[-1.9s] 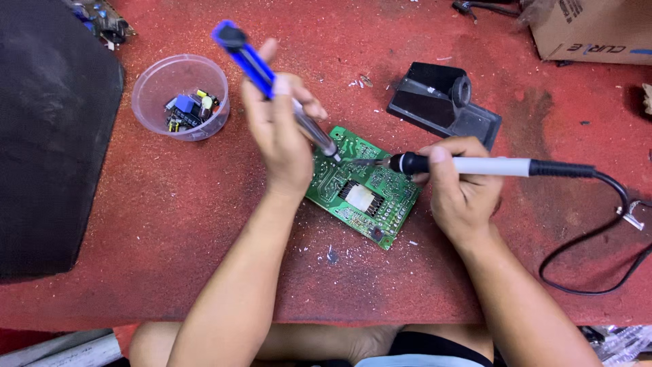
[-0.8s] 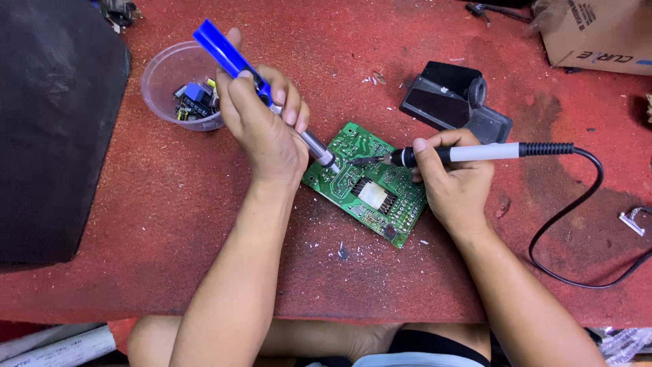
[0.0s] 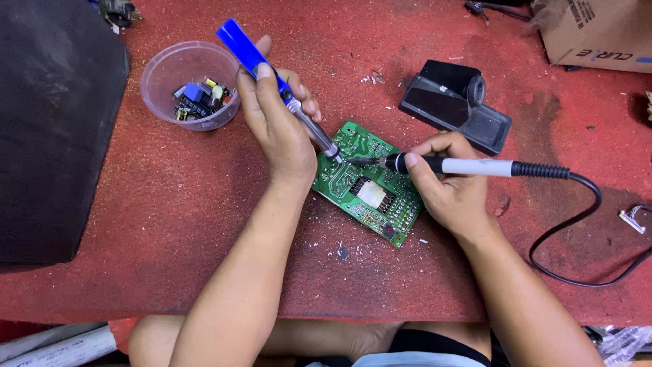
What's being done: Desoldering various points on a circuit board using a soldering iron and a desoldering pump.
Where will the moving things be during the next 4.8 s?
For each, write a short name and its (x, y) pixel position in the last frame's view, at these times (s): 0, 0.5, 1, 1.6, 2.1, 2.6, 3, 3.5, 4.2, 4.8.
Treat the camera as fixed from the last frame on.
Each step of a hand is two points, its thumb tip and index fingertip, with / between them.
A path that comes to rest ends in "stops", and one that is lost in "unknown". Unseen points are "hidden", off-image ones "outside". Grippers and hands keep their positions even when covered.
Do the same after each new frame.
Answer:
blue and silver desoldering pump: (287, 97) (287, 98) (290, 99) (293, 99) (298, 99) (334, 95) (276, 81) (255, 90) (264, 115) (273, 101)
soldering iron: (453, 166) (454, 164) (457, 143) (458, 143) (459, 142) (499, 134) (458, 144) stops
left hand: (260, 70)/(268, 43) (260, 71)/(267, 44) (263, 72)/(272, 45) (265, 73)/(275, 47) (273, 75)/(281, 48) (351, 94)/(328, 57) (284, 63)/(265, 33) (222, 60)/(241, 38) (184, 76)/(268, 113) (245, 58)/(256, 24)
right hand: (410, 155)/(418, 156) (412, 154)/(420, 156) (424, 132)/(429, 140) (426, 131)/(429, 139) (427, 131)/(430, 140) (472, 116)/(472, 127) (426, 132)/(429, 141) stops

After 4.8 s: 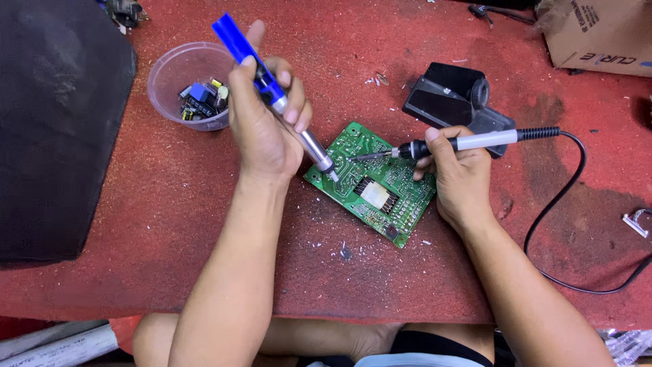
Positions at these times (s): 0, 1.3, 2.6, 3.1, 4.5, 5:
blue and silver desoldering pump: (276, 100) (316, 87) (328, 93) (224, 86) (301, 99) (298, 100)
soldering iron: (461, 143) (484, 136) (500, 135) (386, 225) (523, 146) (496, 143)
green and brown circuit board: (374, 185) (374, 185) (374, 185) (369, 180) (389, 140) (387, 132)
left hand: (249, 58)/(260, 24) (328, 77)/(325, 45) (347, 91)/(332, 46) (227, 56)/(225, 37) (334, 91)/(331, 75) (327, 92)/(326, 81)
right hand: (430, 131)/(433, 141) (456, 120)/(457, 129) (473, 117)/(472, 128) (349, 257)/(352, 203) (505, 123)/(503, 107) (442, 148)/(474, 111)

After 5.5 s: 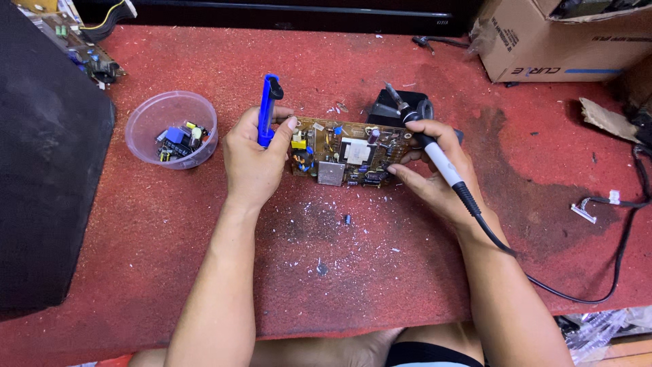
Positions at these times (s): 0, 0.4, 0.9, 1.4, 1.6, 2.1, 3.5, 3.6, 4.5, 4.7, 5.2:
blue and silver desoldering pump: (265, 134) (265, 133) (262, 134) (261, 135) (260, 136) (258, 139) (302, 160) (330, 178) (319, 169) (319, 170) (286, 155)
soldering iron: (434, 152) (430, 150) (438, 154) (438, 155) (438, 155) (440, 158) (409, 184) (409, 182) (411, 176) (414, 171) (421, 165)
left hand: (286, 121)/(285, 114) (287, 121)/(286, 114) (289, 126)/(287, 116) (290, 125)/(285, 117) (292, 126)/(286, 118) (298, 129)/(288, 119) (336, 151)/(318, 152) (353, 175)/(346, 166) (337, 161)/(339, 158) (338, 162)/(342, 158) (315, 139)/(313, 139)
right hand: (392, 167)/(414, 120) (389, 169)/(413, 121) (404, 149)/(416, 128) (404, 147)/(417, 128) (406, 146)/(417, 129) (403, 148)/(422, 133) (372, 166)/(379, 159) (371, 166)/(378, 158) (372, 162)/(382, 155) (376, 160)/(386, 149) (386, 158)/(396, 143)

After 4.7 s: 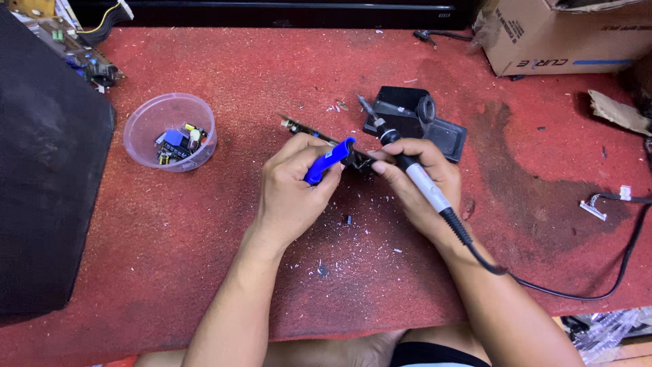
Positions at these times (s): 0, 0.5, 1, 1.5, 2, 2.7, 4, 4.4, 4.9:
blue and silver desoldering pump: (317, 171) (283, 157) (287, 156) (224, 156) (217, 146) (227, 156) (283, 152) (335, 203) (244, 159)
soldering iron: (415, 171) (421, 164) (421, 161) (368, 220) (408, 188) (428, 191) (453, 182) (453, 182) (459, 181)
green and brown circuit board: (340, 149) (340, 144) (337, 144) (312, 188) (307, 195) (307, 195) (307, 195) (313, 181) (288, 130)
left hand: (336, 163)/(340, 159) (312, 140)/(310, 140) (319, 145)/(318, 146) (229, 110)/(244, 120) (182, 119)/(208, 113) (155, 132)/(228, 141) (323, 154)/(301, 165) (360, 228)/(344, 202) (286, 143)/(275, 151)
right hand: (376, 160)/(385, 149) (386, 157)/(395, 142) (381, 163)/(391, 141) (336, 239)/(333, 209) (386, 187)/(375, 162) (400, 183)/(403, 185) (427, 168)/(427, 173) (424, 160)/(433, 150) (438, 159)/(443, 150)

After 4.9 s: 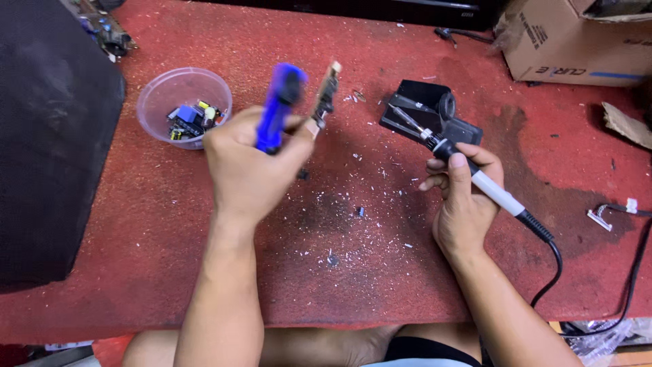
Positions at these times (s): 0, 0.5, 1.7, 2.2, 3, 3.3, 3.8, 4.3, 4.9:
blue and silver desoldering pump: (270, 135) (244, 121) (254, 125) (236, 123) (213, 115) (210, 113) (319, 166) (362, 208) (305, 150)
soldering iron: (478, 177) (480, 183) (429, 247) (436, 239) (448, 219) (460, 217) (483, 209) (490, 199) (428, 195)
green and brown circuit board: (322, 107) (308, 117) (322, 119) (308, 112) (307, 99) (311, 103) (357, 124) (365, 184) (368, 199)
left hand: (313, 122)/(302, 129) (289, 111)/(283, 102) (304, 117)/(293, 126) (278, 105)/(271, 121) (249, 93)/(247, 106) (248, 91)/(243, 106) (345, 155)/(333, 164) (375, 231)/(361, 213) (317, 153)/(307, 161)
right hand: (459, 154)/(464, 145) (458, 158)/(466, 149) (389, 229)/(400, 212) (399, 219)/(412, 203) (418, 192)/(435, 181) (434, 189)/(449, 178) (461, 184)/(478, 171) (464, 166)/(487, 155) (407, 182)/(408, 159)

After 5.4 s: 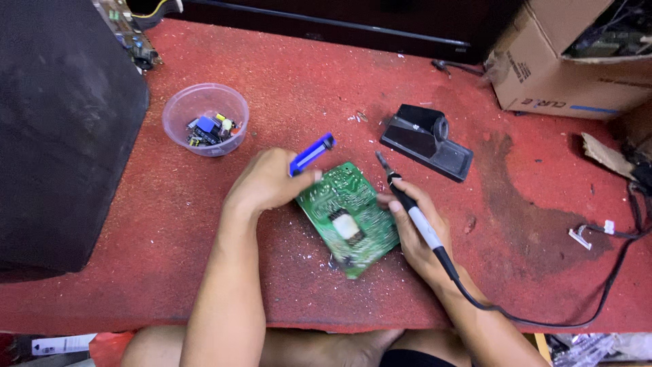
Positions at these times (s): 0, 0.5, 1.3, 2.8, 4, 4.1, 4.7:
blue and silver desoldering pump: (297, 166) (254, 110) (253, 120) (259, 116) (277, 114) stops
soldering iron: (416, 213) (437, 154) (429, 167) (422, 169) (404, 178) (402, 179) (401, 184)
green and brown circuit board: (350, 217) (334, 215) stops
left hand: (314, 177)/(299, 184) (261, 95)/(260, 85) (199, 91)/(270, 134) (249, 88)/(244, 57) (270, 103)/(277, 85) stops
right hand: (393, 205)/(393, 182) (402, 140)/(406, 140) (405, 152)/(401, 160) (396, 156)/(396, 162) (374, 168)/(378, 166) (374, 169)/(378, 166) (372, 176)/(378, 171)

